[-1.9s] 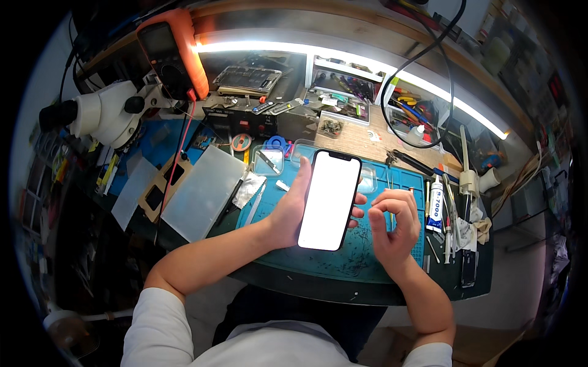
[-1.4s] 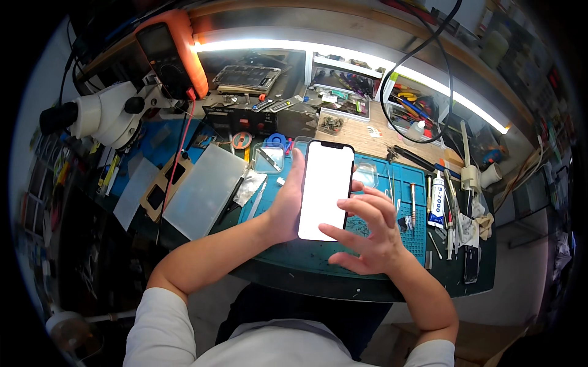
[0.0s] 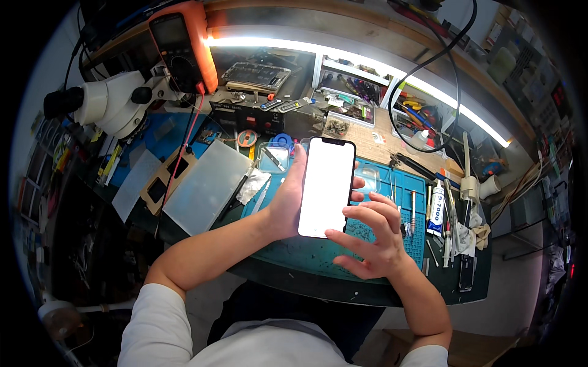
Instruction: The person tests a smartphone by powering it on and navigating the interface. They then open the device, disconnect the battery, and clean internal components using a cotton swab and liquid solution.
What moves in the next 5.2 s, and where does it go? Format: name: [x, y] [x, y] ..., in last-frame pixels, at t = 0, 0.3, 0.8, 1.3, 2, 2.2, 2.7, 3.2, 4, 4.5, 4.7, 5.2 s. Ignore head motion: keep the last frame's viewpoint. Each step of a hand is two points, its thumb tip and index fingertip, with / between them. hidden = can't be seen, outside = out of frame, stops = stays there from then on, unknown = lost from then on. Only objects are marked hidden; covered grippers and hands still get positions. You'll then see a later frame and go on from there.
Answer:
black smartphone: hidden [327, 189] [333, 193] [326, 188] [325, 187] [326, 187] [339, 207] [335, 202] [338, 205] [330, 195] stops
right hand: [334, 258]/[330, 237] [334, 258]/[331, 235] [319, 272]/[315, 241] [336, 260]/[337, 231] [338, 261]/[341, 231] [339, 259]/[343, 228] [336, 246]/[344, 205] [341, 234]/[352, 199] [330, 252]/[333, 217] [337, 252]/[341, 218] [332, 256]/[336, 221] [331, 272]/[329, 237]

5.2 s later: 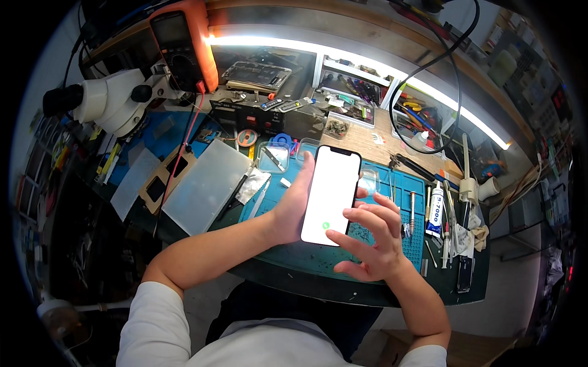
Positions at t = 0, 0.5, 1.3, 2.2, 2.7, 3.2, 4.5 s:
right hand: [331, 272]/[329, 238] [355, 231]/[359, 199] [337, 249]/[340, 218] [333, 260]/[331, 229] [350, 227]/[358, 198] [344, 234]/[350, 201] [345, 232]/[356, 198]

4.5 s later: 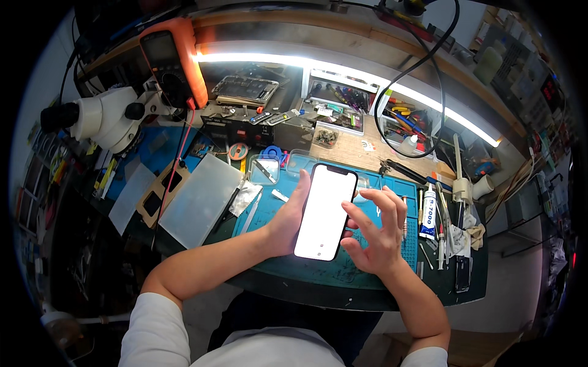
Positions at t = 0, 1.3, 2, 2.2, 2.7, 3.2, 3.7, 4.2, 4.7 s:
right hand: [336, 239]/[345, 206] [342, 235]/[347, 202] [352, 228]/[354, 197] [344, 238]/[345, 206] [347, 233]/[352, 202] [383, 210]/[381, 184] [377, 205]/[383, 180] stops

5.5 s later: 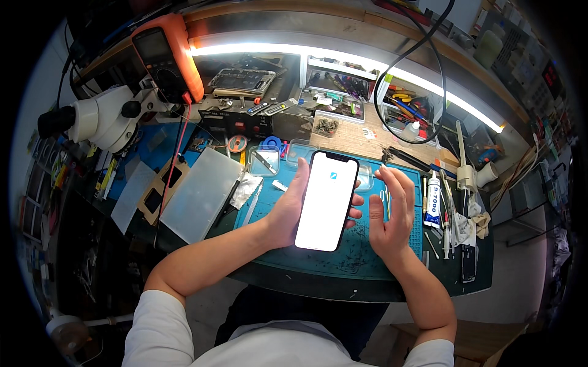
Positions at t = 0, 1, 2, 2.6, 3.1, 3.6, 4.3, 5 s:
black smartphone: [327, 201] [327, 201] [330, 201] [327, 198] [327, 199] [326, 200] [329, 205] [337, 218]
left hand: [296, 154]/[355, 181] [297, 154]/[355, 180] [302, 157]/[351, 174] [297, 154]/[351, 171] [298, 156]/[350, 173] [299, 154]/[353, 172] [306, 160]/[353, 178] [323, 174]/[358, 192]

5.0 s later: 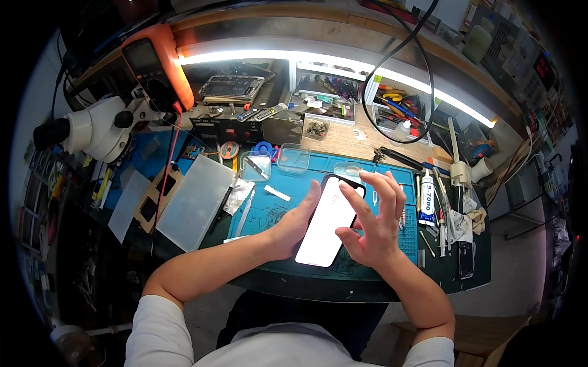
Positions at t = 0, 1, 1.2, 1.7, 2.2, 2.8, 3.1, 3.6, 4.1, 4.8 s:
black smartphone: [330, 220] [312, 196] [312, 195] [315, 196] [316, 198] [310, 196] [298, 188] [277, 168] [276, 168] [313, 201]
left hand: [314, 177]/[350, 194] [279, 152]/[338, 168] [280, 152]/[335, 163] [280, 151]/[336, 167] [280, 154]/[342, 172] [260, 154]/[341, 176] [232, 152]/[333, 166] [203, 134]/[316, 139] [205, 132]/[314, 139] [270, 154]/[346, 178]
right hand: [330, 228]/[341, 187] [328, 239]/[331, 206] [331, 234]/[336, 200] [333, 231]/[339, 192] [348, 219]/[358, 178] [346, 228]/[354, 185] [344, 232]/[351, 189] [343, 234]/[347, 189] [343, 231]/[347, 189] [347, 234]/[351, 190]

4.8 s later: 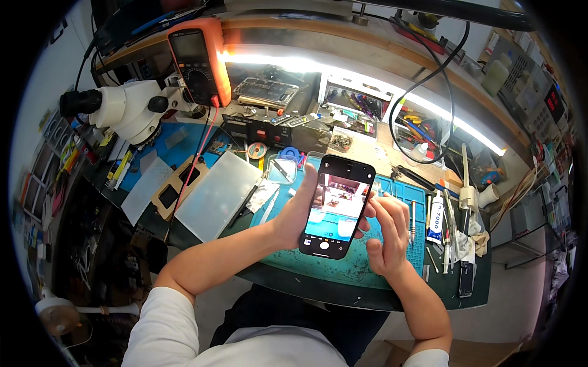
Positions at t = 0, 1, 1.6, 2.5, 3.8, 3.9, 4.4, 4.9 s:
left hand: [303, 159]/[367, 190] [300, 150]/[363, 177] [301, 153]/[362, 179] [300, 153]/[361, 175] [315, 165]/[365, 187] [315, 165]/[365, 187] [322, 173]/[368, 195] [321, 173]/[368, 196]
right hand: [365, 240]/[371, 201] [329, 282]/[327, 251] [323, 285]/[322, 254] [352, 250]/[358, 214] [354, 245]/[365, 206] [355, 244]/[365, 205] unknown

